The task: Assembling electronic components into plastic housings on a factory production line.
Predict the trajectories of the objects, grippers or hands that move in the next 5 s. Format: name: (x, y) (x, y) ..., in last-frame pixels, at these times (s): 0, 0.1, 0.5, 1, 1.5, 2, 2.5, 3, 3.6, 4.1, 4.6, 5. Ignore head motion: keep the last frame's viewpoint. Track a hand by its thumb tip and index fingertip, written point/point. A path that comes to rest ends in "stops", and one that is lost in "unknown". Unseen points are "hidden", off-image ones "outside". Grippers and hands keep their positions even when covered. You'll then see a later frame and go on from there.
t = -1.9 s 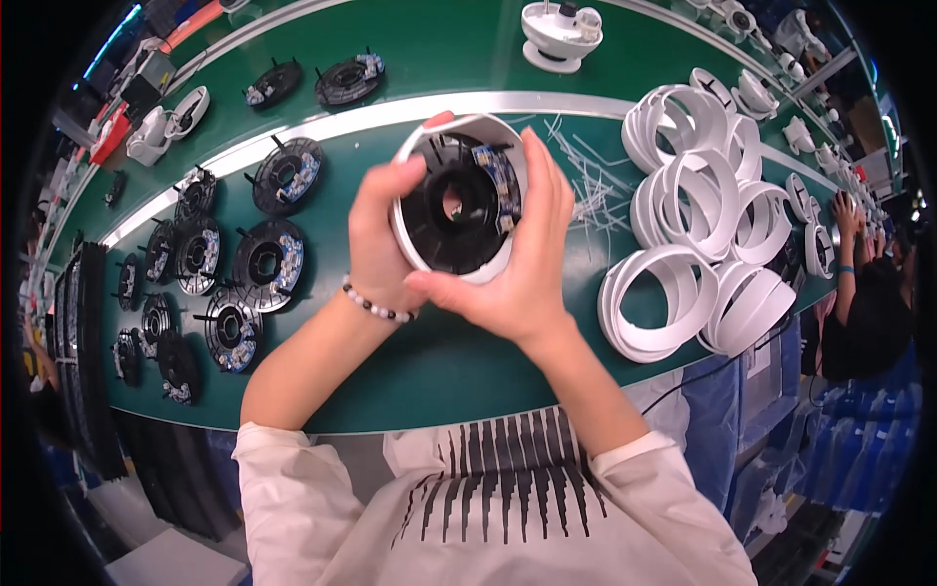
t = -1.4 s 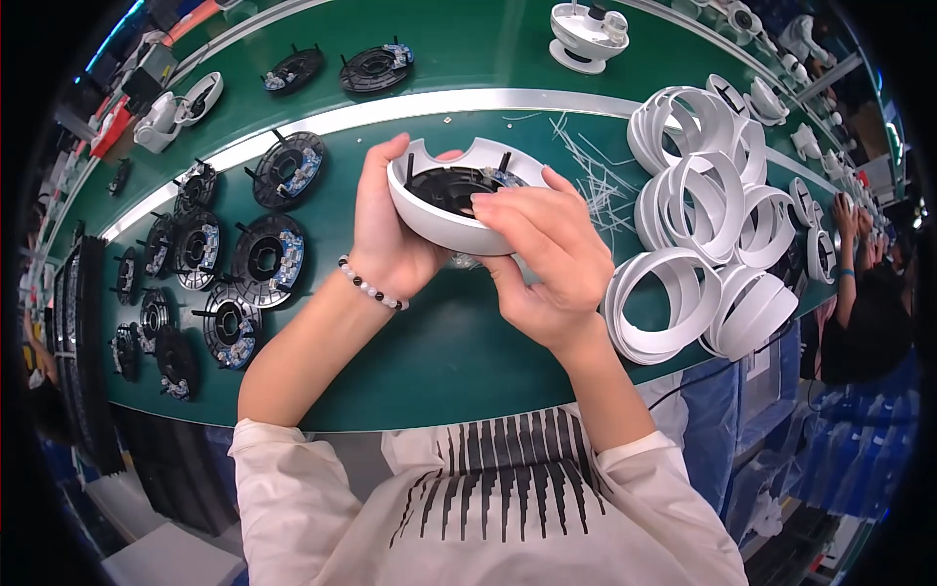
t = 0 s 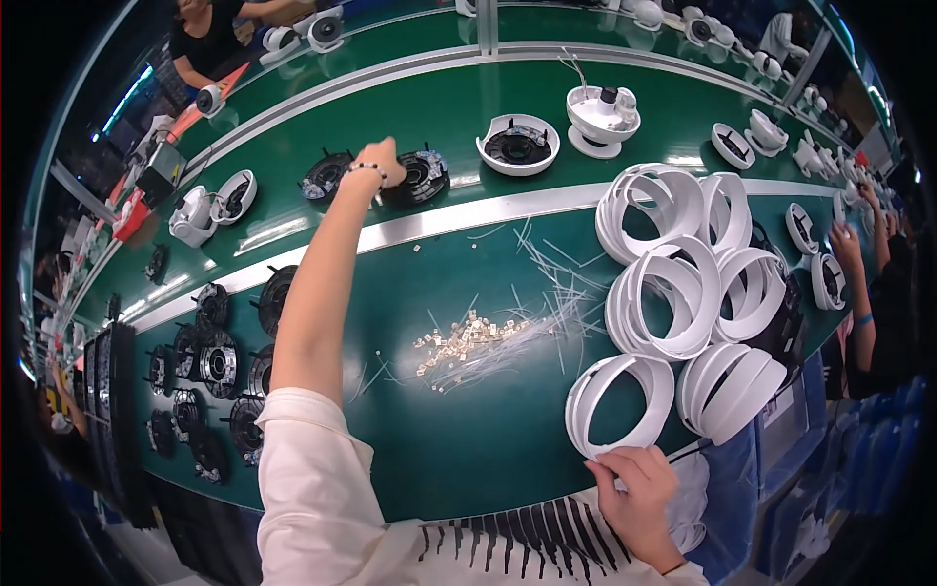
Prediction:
black disc with blue circuit board: (416, 179) (420, 178) (414, 194) (370, 294) (377, 305) (388, 330) (415, 398) (408, 412) (416, 409) (463, 383) (487, 384) (514, 418)
white plastic housing ring: (621, 406) (621, 407) (618, 409) (502, 463) (490, 437) (459, 453) (445, 385) (435, 394) (427, 398) (468, 381) (493, 384) (517, 389)
left hand: (399, 163)/(391, 142) (401, 172)/(393, 150) (396, 177)/(391, 160) (366, 257)/(362, 225) (374, 262)/(372, 230) (392, 283)/(395, 251) (382, 309)/(466, 292) (365, 287)/(477, 309) (380, 342)/(461, 302) (422, 293)/(493, 314) (445, 318)/(483, 325) (458, 328)/(499, 347)
right hand: (597, 467)/(605, 460) (597, 466)/(606, 460) (602, 470)/(609, 466) (508, 526)/(510, 522) (475, 494)/(475, 483) (469, 500)/(501, 399) (441, 446)/(540, 306) (460, 450)/(482, 313) (434, 438)/(503, 317) (513, 407)/(498, 390) (531, 409)/(523, 387) (518, 417)/(554, 372)

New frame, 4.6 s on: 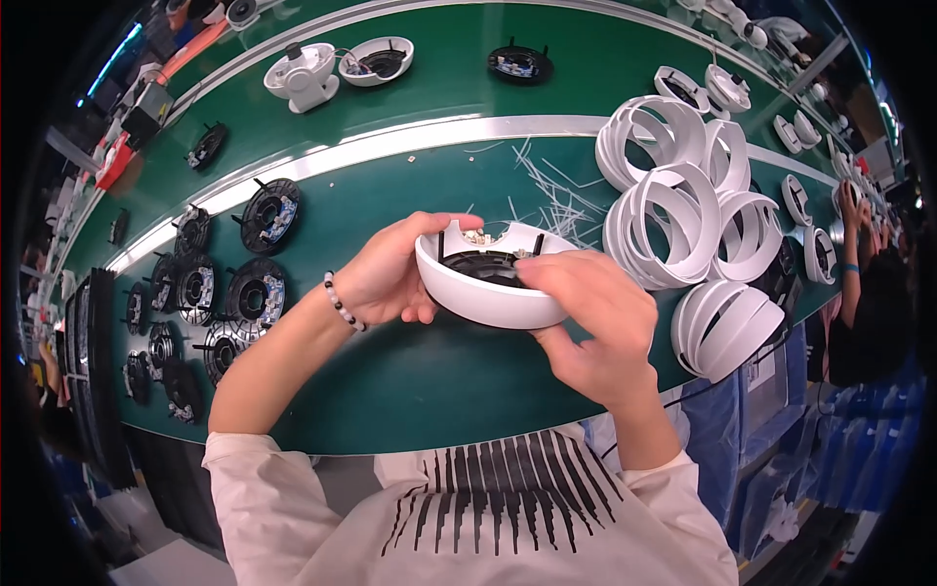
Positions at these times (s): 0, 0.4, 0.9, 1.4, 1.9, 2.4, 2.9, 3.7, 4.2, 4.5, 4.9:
black disc with blue circuit board: (490, 271) (522, 307) (525, 301) (260, 121) (316, 71) stops
white plastic housing ring: (495, 275) (523, 279) (527, 267) (258, 112) (317, 72) stops
black disc with blue circuit board: (520, 64) (520, 64) (520, 64) (520, 64) (520, 64) (599, 55) (324, 216) (324, 241) stops
black disc with blue circuit board: (206, 145) (206, 145) (206, 145) (206, 145) (206, 145) (206, 145) (206, 145) (296, 92) (337, 221) (373, 294) (353, 313)
white plastic housing ring: (593, 329) (593, 329) (593, 329) (593, 329) (597, 308) (592, 298) (464, 351) (412, 352) (406, 244) (375, 298) (345, 320)
left hand: (442, 215)/(479, 230) (456, 222)/(497, 248) (510, 325)/(511, 230) (268, 133)/(262, 103) (482, 32)/(502, 14) (595, 100)/(591, 85) (347, 275)/(331, 244) (286, 85)/(282, 79) (330, 238)/(315, 196) (326, 314)/(395, 247) (309, 254)/(379, 234)
right hand: (533, 311)/(530, 275) (520, 316)/(564, 259) (531, 319)/(577, 248) (587, 396)/(613, 336) (576, 394)/(574, 379) (588, 385)/(584, 374) (507, 429)/(489, 419) (458, 438)/(459, 326) (438, 335)/(515, 180) (402, 363)/(479, 201) (374, 381)/(430, 230)

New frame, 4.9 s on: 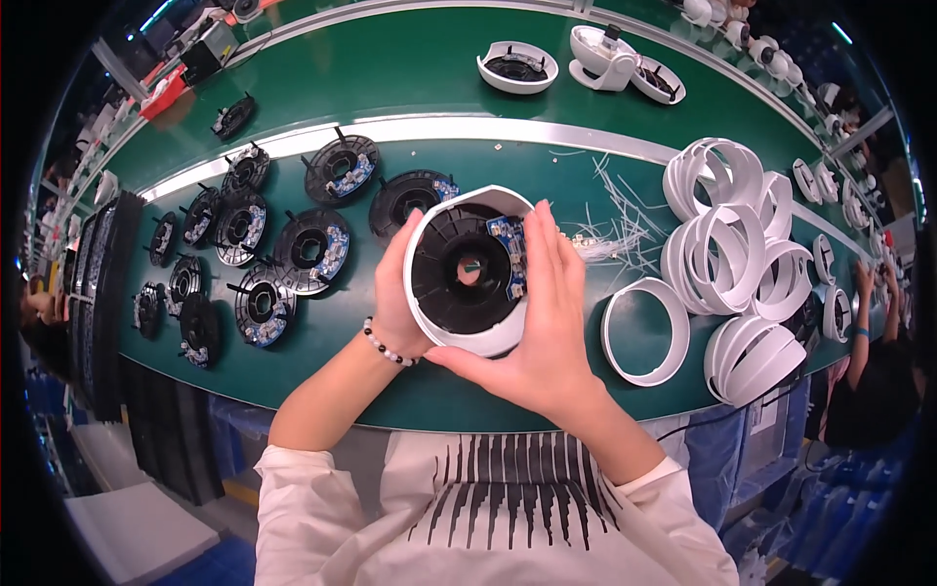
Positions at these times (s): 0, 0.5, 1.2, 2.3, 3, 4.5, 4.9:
black disc with blue circuit board: (413, 207) (413, 207) (413, 207) (413, 207) (427, 208) (482, 276) (475, 288)
black disc with blue circuit board: (468, 271) (465, 267) (468, 264) (710, 103) stops
white plastic housing ring: (473, 272) (469, 269) (465, 265) (710, 104) stops
white plastic housing ring: (644, 331) (644, 331) (644, 331) (574, 364) (562, 344) (490, 272) (478, 284)
left hand: (402, 209)/(482, 206) (397, 252)/(474, 213) (358, 242)/(449, 203) (424, 84)/(430, 70) (407, 191)/(406, 159) (425, 220)/(487, 216) (398, 210)/(501, 222)
right hand: (445, 351)/(547, 211) (444, 351)/(543, 205) (447, 352)/(566, 230) (592, 428)/(592, 413) (547, 410)/(569, 299) (476, 347)/(538, 201) (480, 360)/(514, 201)

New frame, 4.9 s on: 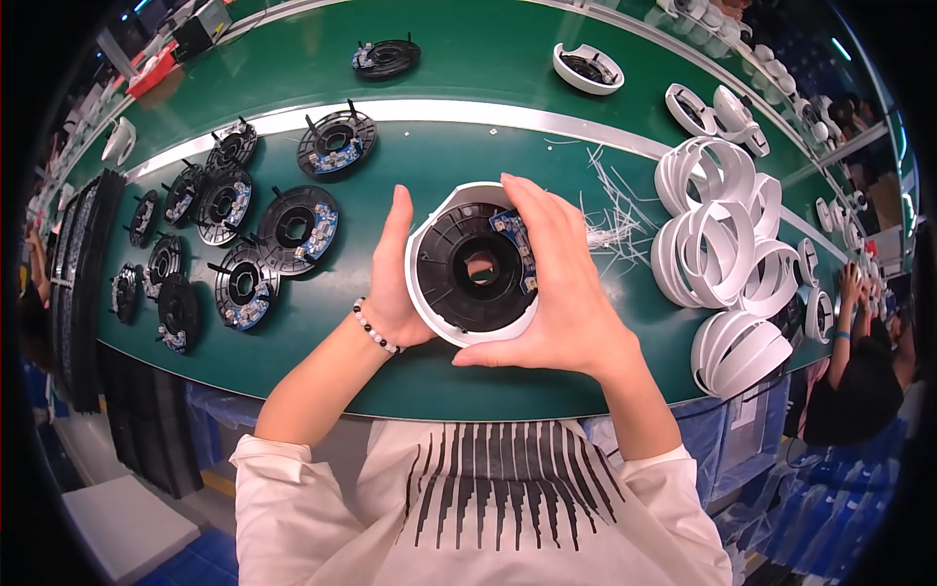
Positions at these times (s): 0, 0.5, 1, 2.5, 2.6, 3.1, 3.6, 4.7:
black disc with blue circuit board: (477, 267) (478, 261) (493, 216) (485, 31) stops
white plastic housing ring: (476, 265) (475, 260) (487, 223) (485, 31) stops
black disc with blue circuit board: (385, 59) (385, 59) (385, 59) (502, 67) (506, 71) (550, 129) (524, 176) (495, 226)
white plastic housing ring: (713, 252) (713, 252) (713, 252) (735, 256) (740, 261) (535, 350) (632, 277) (545, 248)
left hand: (393, 187)/(499, 204) (425, 242)/(487, 214) (418, 173)/(475, 183) (489, 54)/(486, 38) (488, 56)/(487, 40) (491, 134)/(487, 112) (483, 232)/(462, 165) (417, 184)/(506, 184)
right hand: (474, 345)/(518, 181) (441, 334)/(534, 189) (483, 336)/(587, 216) (728, 282)/(737, 284) (704, 317)/(715, 310) (506, 419)/(512, 330) (596, 358)/(686, 233) (511, 333)/(606, 196)

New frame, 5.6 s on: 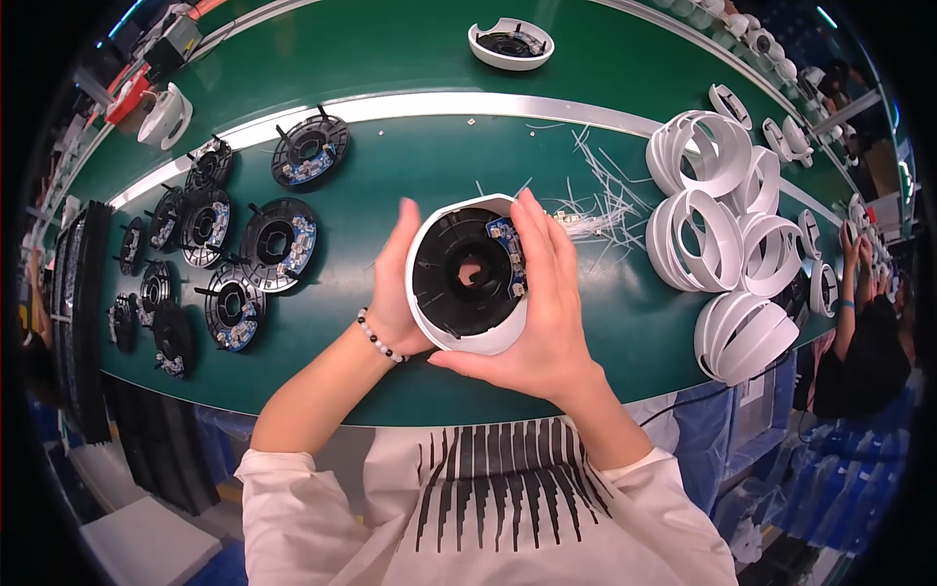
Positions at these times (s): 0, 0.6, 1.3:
left hand: (403, 199)/(492, 212) (429, 249)/(494, 230) (416, 207)/(488, 222)
right hand: (449, 351)/(527, 204) (447, 344)/(540, 217) (485, 317)/(498, 295)

